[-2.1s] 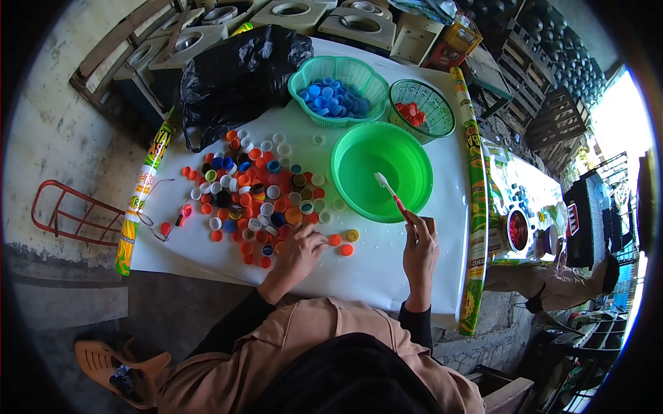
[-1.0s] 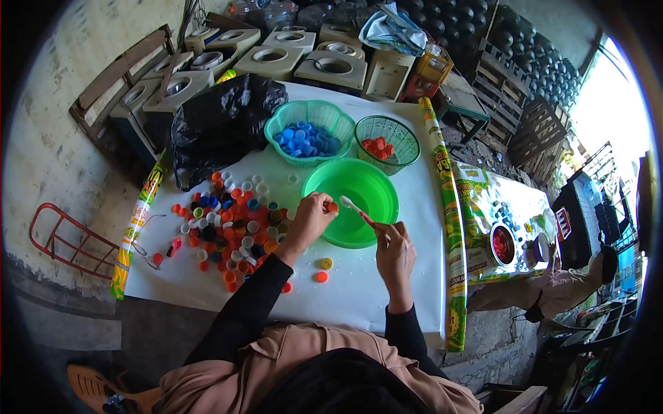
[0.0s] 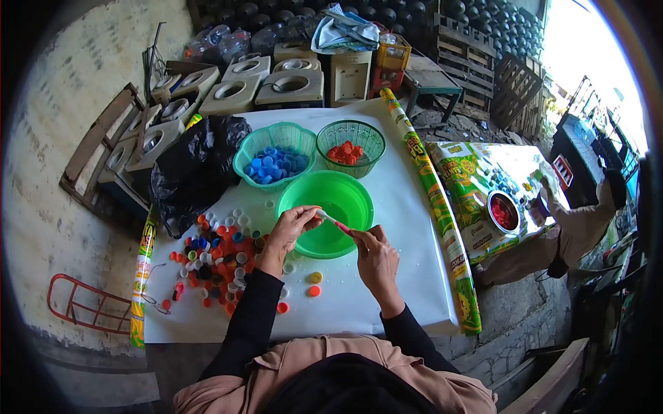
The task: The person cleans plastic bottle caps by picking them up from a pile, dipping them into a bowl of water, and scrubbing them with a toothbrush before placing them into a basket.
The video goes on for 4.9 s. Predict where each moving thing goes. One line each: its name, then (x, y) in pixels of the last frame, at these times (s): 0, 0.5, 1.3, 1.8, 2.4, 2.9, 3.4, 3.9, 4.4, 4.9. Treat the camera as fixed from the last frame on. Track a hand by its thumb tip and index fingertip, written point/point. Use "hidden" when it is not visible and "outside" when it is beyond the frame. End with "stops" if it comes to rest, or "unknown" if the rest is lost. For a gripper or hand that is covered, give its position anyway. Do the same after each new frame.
red and white toothbrush: (340, 226) (341, 219) (341, 224) (356, 233) (358, 231) (356, 234) (343, 231) (341, 233) (341, 223) (345, 222)
orange bottle cap: (314, 291) (314, 291) (314, 291) (314, 291) (314, 291) (315, 291) (310, 269) (312, 219) (312, 215) (315, 213)
left hand: (313, 210)/(318, 209) (309, 204)/(312, 206) (318, 219)/(314, 211) (320, 209)/(318, 204) (297, 199)/(296, 188) (318, 297)/(314, 282) (312, 274)/(308, 262) (318, 226)/(315, 216) (315, 219)/(312, 212) (315, 209)/(314, 210)
right hand: (356, 238)/(353, 235) (356, 228)/(351, 225) (357, 234)/(354, 230) (369, 244)/(366, 240) (375, 245)/(371, 240) (374, 247)/(371, 240) (359, 236)/(357, 232) (360, 242)/(358, 240) (356, 234)/(354, 229) (358, 231)/(355, 228)

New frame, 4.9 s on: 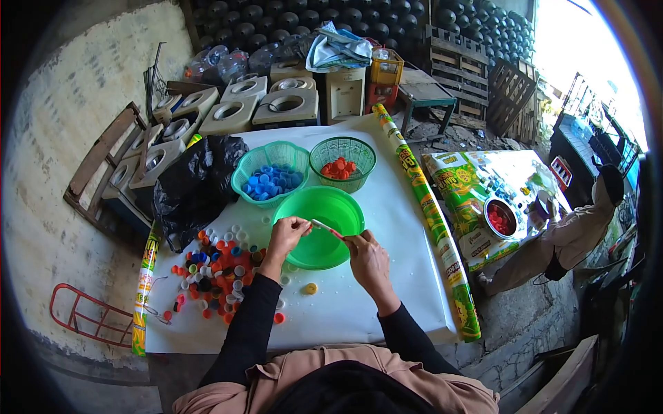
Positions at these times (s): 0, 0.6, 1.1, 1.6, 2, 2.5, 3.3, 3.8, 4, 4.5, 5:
red and white toothbrush: (336, 234) (335, 240) (340, 230) (354, 243) (355, 243) (352, 242) (346, 246) (339, 237) (343, 234) stops
orange bottle cap: (309, 227) (311, 225) (306, 229) (309, 244) (326, 191) hidden hidden hidden hidden hidden hidden
red-orange bottle cap: (279, 318) (279, 318) (279, 318) (279, 318) (279, 318) (279, 318) (278, 315) (293, 265) (299, 233) (312, 231) (309, 235)
left hand: (309, 222)/(308, 224) (308, 221)/(308, 227) (311, 233)/(306, 224) (312, 249)/(309, 240) (330, 194)/(326, 187) (293, 219)/(287, 211) (283, 323)/(274, 309) (298, 270)/(287, 260) (305, 235)/(304, 230) (317, 234)/(313, 224) (314, 238)/(311, 230)
right hand: (348, 242)/(345, 239) (350, 246)/(345, 242) (355, 236)/(346, 233) (370, 251)/(368, 249) (371, 253)/(368, 249) (371, 253)/(366, 248) (365, 257)/(363, 250) (353, 239)/(350, 236) (361, 243)/(360, 240) (363, 248)/(360, 245) (359, 236)/(351, 234)

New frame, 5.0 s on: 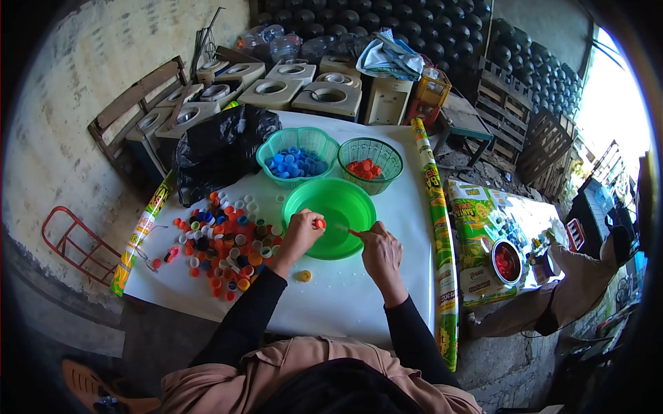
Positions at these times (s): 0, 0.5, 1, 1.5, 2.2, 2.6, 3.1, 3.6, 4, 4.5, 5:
red-orange bottle cap: (319, 224) (317, 220) (320, 218) (358, 162) hidden hidden hidden hidden hidden hidden hidden
orange bottle cap: hidden hidden hidden hidden hidden (230, 209) (311, 208) (320, 210) (321, 217) stops
left hand: (323, 227)/(322, 219) (327, 223)/(324, 218) (324, 220)/(322, 216) (360, 167)/(360, 153) (234, 214)/(224, 207) (233, 210)/(226, 207) (305, 205)/(310, 204) (317, 210)/(322, 206) (327, 224)/(326, 210) (325, 222)/(321, 214) (324, 220)/(322, 215)
right hand: (367, 237)/(361, 232) (367, 239)/(364, 235) (375, 243)/(374, 240) (375, 250)/(374, 246) (372, 253)/(373, 247) (372, 248)/(369, 241) (363, 238)/(361, 232) (360, 241)/(358, 235) (366, 241)/(363, 237) (370, 240)/(364, 236) (370, 238)/(365, 234)

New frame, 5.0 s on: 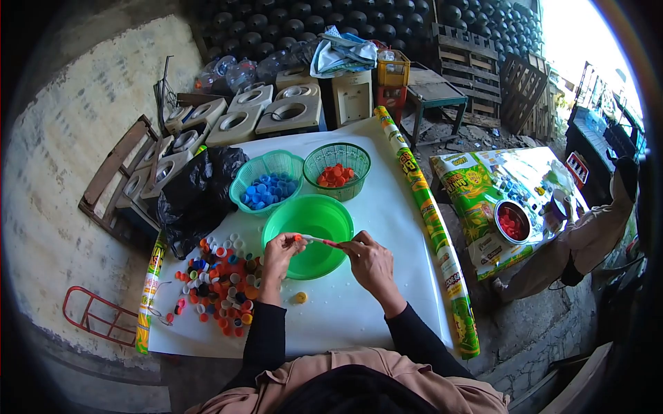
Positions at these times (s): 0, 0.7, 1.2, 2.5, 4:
red and white toothbrush: (327, 242) (320, 238) (334, 238) (332, 237) (322, 230)
orange bottle cap: (298, 238) (288, 234) (286, 221) hidden hidden
left hand: (303, 240)/(300, 236) (290, 231)/(290, 232) (277, 216)/(288, 218) (213, 267)/(209, 263) (281, 230)/(286, 228)
right hand: (346, 248)/(341, 245) (338, 244)/(333, 241) (348, 246)/(346, 242) (349, 246)/(347, 241) (338, 238)/(336, 235)

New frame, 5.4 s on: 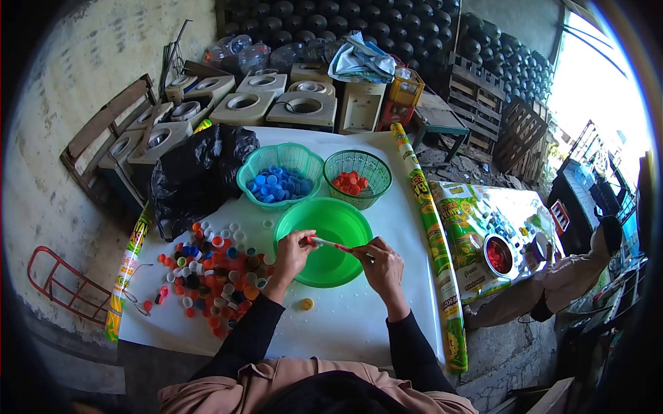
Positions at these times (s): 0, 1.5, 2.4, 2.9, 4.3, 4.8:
red and white toothbrush: (339, 246) (341, 245) (349, 241) stops
orange bottle cap: (309, 240) (312, 242) (310, 245) (341, 183) hidden hidden
left hand: (316, 246)/(314, 231) (312, 236)/(313, 236) (311, 247)/(308, 237) (346, 188)/(342, 179) (225, 256)/(223, 247) (224, 242)/(225, 243)

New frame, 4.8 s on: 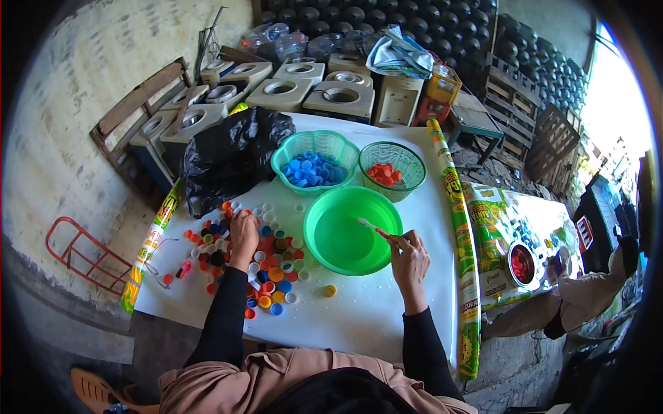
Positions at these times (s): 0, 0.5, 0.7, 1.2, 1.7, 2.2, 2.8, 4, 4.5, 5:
red-orange bottle cap: hidden hidden hidden hidden hidden hidden hidden hidden (285, 215) (340, 228)
left hand: (253, 223)/(254, 223) (334, 213)/(334, 215) (341, 217)/(341, 218) (345, 229)/(342, 221) (345, 230)/(341, 222) (335, 229)/(339, 224) (371, 165)/(374, 155) (244, 225)/(247, 219) (291, 218)/(283, 210) (342, 233)/(338, 226)

